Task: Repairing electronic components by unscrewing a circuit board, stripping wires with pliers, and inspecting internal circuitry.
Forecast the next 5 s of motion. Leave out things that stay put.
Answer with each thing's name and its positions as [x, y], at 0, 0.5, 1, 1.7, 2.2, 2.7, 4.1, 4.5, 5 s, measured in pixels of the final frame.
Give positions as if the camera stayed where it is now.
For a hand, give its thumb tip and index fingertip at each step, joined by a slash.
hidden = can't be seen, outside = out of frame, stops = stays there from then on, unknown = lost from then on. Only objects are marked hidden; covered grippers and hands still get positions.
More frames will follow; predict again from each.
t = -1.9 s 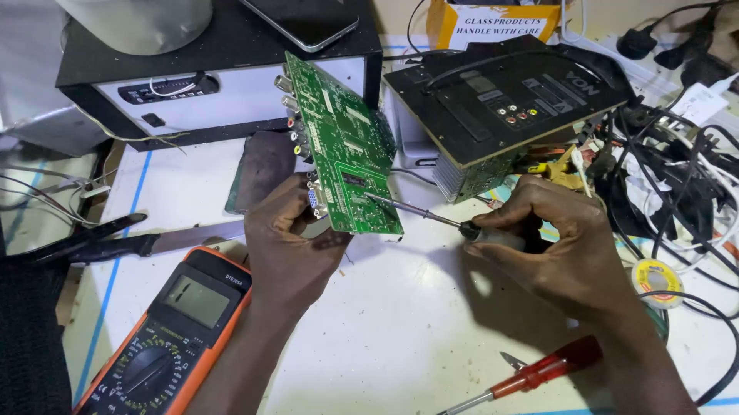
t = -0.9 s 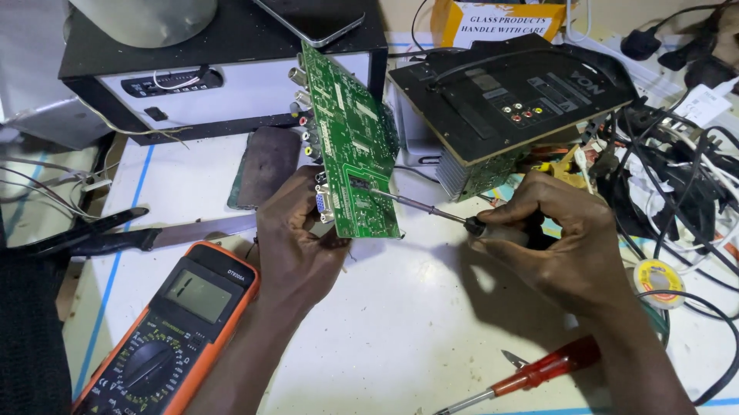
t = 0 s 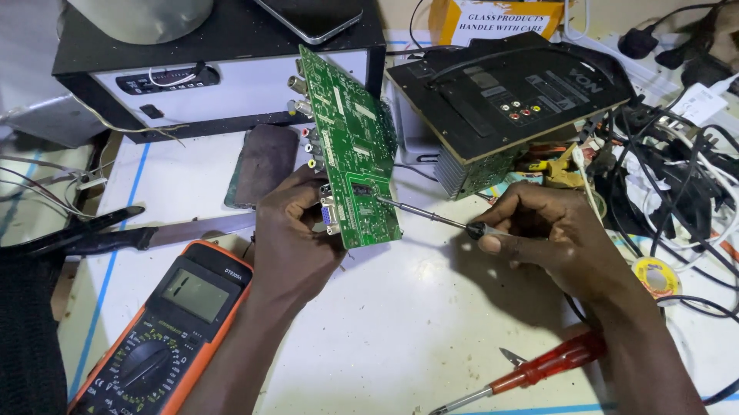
green circuit board: [351, 146] [347, 146] [339, 153] [338, 154] [338, 154] [337, 155] [279, 145] [285, 167] [135, 36]
soldering iron: [476, 231] [470, 234] [467, 228] [466, 226] [469, 225] [466, 228] [504, 218] [501, 216] [530, 207]
left hand: [347, 211]/[334, 231] [358, 209]/[360, 203] [355, 208]/[352, 214] [344, 213]/[333, 219] [354, 210]/[349, 217] [346, 212]/[328, 224] [204, 196]/[191, 186] [199, 174]/[198, 163] outside
right hand: [482, 243]/[484, 236] [479, 243]/[472, 236] [477, 235]/[473, 233] [475, 232]/[470, 239] [482, 229]/[476, 237] [476, 240]/[470, 234] [516, 231]/[505, 221] [516, 229]/[510, 218] [548, 218]/[526, 204]

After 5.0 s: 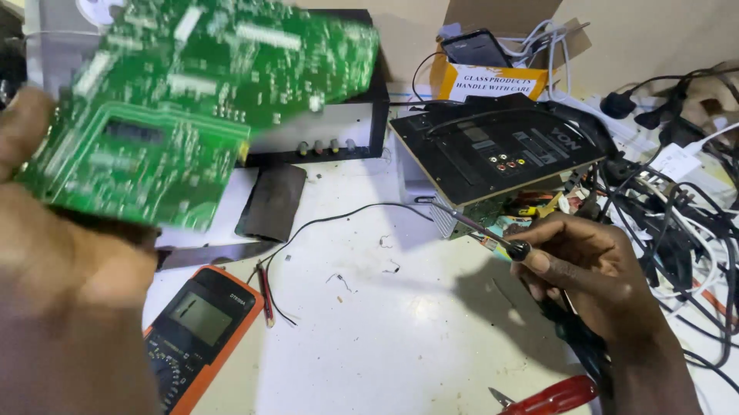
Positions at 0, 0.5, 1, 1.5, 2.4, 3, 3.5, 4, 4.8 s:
green circuit board: [191, 98] [258, 38] [266, 49] [295, 55] [278, 201] stops
soldering iron: [517, 249] [520, 235] [518, 232] [520, 231] [559, 206] [596, 176] hidden hidden hidden
small black diode with wire leads: hidden hidden hidden hidden [180, 120] [454, 173] [447, 164] [453, 191] [473, 216]
left hand: [43, 99]/[64, 91] [198, 39]/[168, 20] [209, 42]/[196, 40] [222, 74]/[205, 72] [158, 121]/[157, 114] [441, 175]/[454, 165] [436, 170]/[449, 159] [447, 197]/[452, 183] [464, 218]/[469, 204]
right hand: [534, 260]/[514, 246] [535, 249]/[525, 239] [532, 248]/[523, 234] [534, 243]/[522, 232] [575, 217]/[566, 207] [609, 202]/[614, 176] unknown

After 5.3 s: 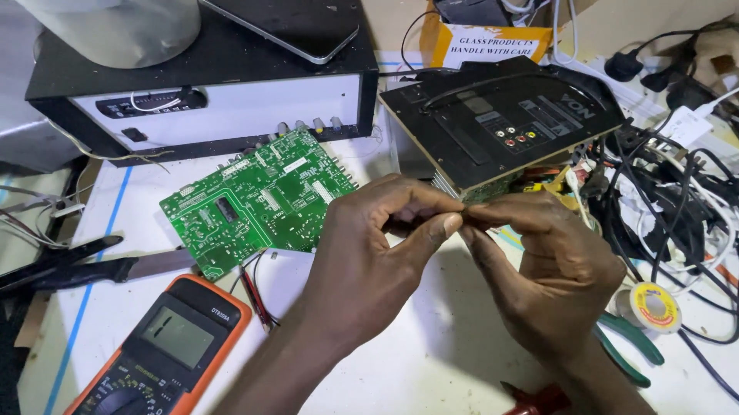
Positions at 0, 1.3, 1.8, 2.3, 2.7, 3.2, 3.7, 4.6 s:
green-handled needle-nose pliers: [612, 331] [612, 331] [612, 331] [636, 261] [471, 178] [457, 191] [426, 208] [432, 217]
small black diode with wire leads: [464, 216] [459, 230] [409, 190] [406, 189] [376, 162] [392, 163] [404, 165] [433, 173]
left hand: [459, 215]/[462, 216] [450, 238]/[456, 239] [396, 181]/[386, 194] [394, 180]/[393, 176] [351, 162]/[351, 167] [367, 168]/[358, 167] [380, 175]/[374, 161] [413, 193]/[413, 175]
right hand: [467, 220]/[479, 209] [468, 235]/[479, 223] [570, 282]/[593, 273] [647, 289]/[637, 255] [472, 197]/[488, 212] [483, 230]/[499, 231] [480, 232]/[500, 244] [470, 218]/[511, 251]

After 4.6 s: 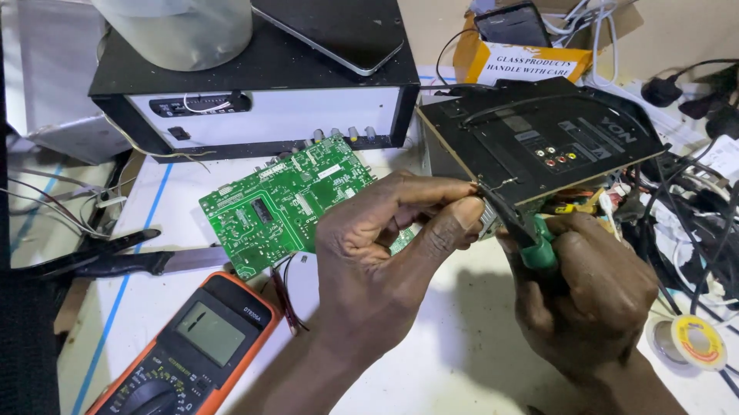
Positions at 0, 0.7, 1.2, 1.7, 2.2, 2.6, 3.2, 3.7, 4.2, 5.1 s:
green-handled needle-nose pliers: [529, 240] [516, 238] [528, 238] [551, 231] [563, 239] [544, 241] [547, 244] [632, 211] [646, 204] [554, 233]
small black diode with wire leads: [485, 191] [476, 192] [458, 212] [469, 213] [491, 228] [509, 234] [509, 239] [493, 211] [508, 241] [493, 221]
left hand: [473, 210]/[472, 193] [466, 206]/[462, 194] [462, 227]/[454, 224] [493, 246]/[476, 228] [519, 266]/[498, 238] [517, 257]/[507, 237] [517, 250]/[503, 249] [487, 224]/[483, 204] [508, 245]/[498, 231] [489, 232]/[488, 208]
right hand: [515, 238]/[556, 274] [508, 239]/[548, 277] [540, 235]/[573, 263] [537, 236]/[552, 247] [540, 245]/[534, 235] [514, 250]/[517, 260] [507, 259]/[521, 278] [563, 213]/[563, 242] [517, 259]/[525, 235] [510, 241]/[522, 240]

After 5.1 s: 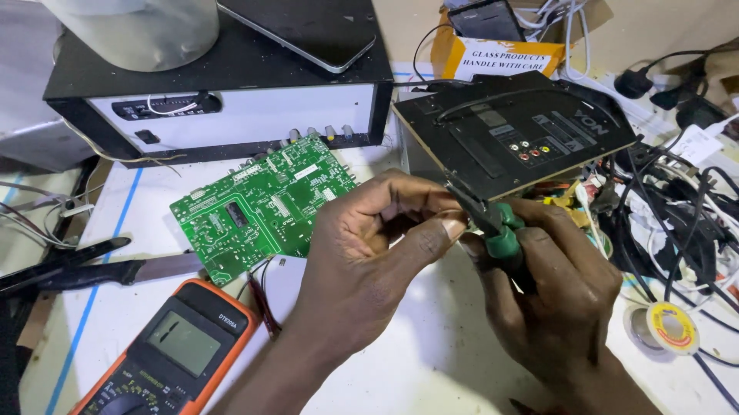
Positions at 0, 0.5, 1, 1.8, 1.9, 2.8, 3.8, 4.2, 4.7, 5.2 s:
green-handled needle-nose pliers: [498, 231] [511, 251] [514, 260] [590, 220] [601, 218] [550, 205] [574, 228] [535, 238] [553, 226] [564, 246]
small black diode with wire leads: [466, 217] [481, 243] [480, 252] [486, 237] [489, 240] [482, 262] [431, 286] stops
small black component with bent leads: hidden hidden hidden hidden hidden hidden [405, 271] [425, 265] [466, 255] [474, 257]
left hand: [459, 229]/[457, 204] [472, 250]/[476, 242] [475, 260]/[452, 269] [471, 244]/[479, 239] [477, 249]/[489, 241] [476, 270]/[483, 250] [392, 285]/[379, 283] [407, 279]/[388, 264] [460, 248]/[458, 253] [472, 260]/[473, 258]
right hand: [483, 237]/[496, 235] [503, 258]/[527, 272] [506, 265]/[526, 272] [549, 229]/[533, 246] [545, 239]/[524, 240] [495, 257]/[498, 261] [541, 240]/[526, 271] [521, 254]/[501, 284] [467, 282]/[505, 255] [479, 263]/[514, 272]

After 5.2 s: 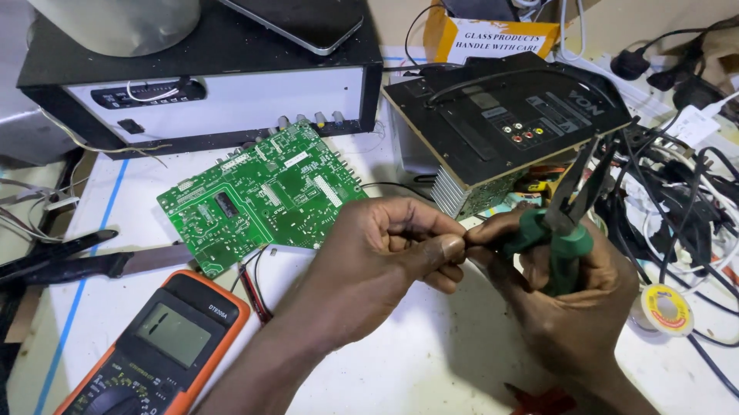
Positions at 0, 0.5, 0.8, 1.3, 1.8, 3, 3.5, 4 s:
green-handled needle-nose pliers: [558, 228] [544, 229] [522, 237] [489, 226] [487, 232] [494, 232] [496, 238] [501, 245]
small black component with bent leads: [466, 241] [464, 249] [460, 253] [425, 176] [429, 184] [479, 229] [475, 237] [480, 241]
left hand: [464, 244]/[465, 242] [461, 261]/[459, 244] [459, 270]/[456, 229] [416, 184]/[419, 174] [432, 194]/[430, 189] [475, 225]/[467, 237] [473, 237]/[460, 246] [474, 239]/[465, 250]
right hand: [472, 247]/[507, 256] [485, 261]/[516, 265] [498, 252]/[503, 258] [474, 247]/[492, 263] [469, 243]/[493, 251] [481, 250]/[485, 278] [480, 248]/[494, 249] [484, 256]/[503, 260]

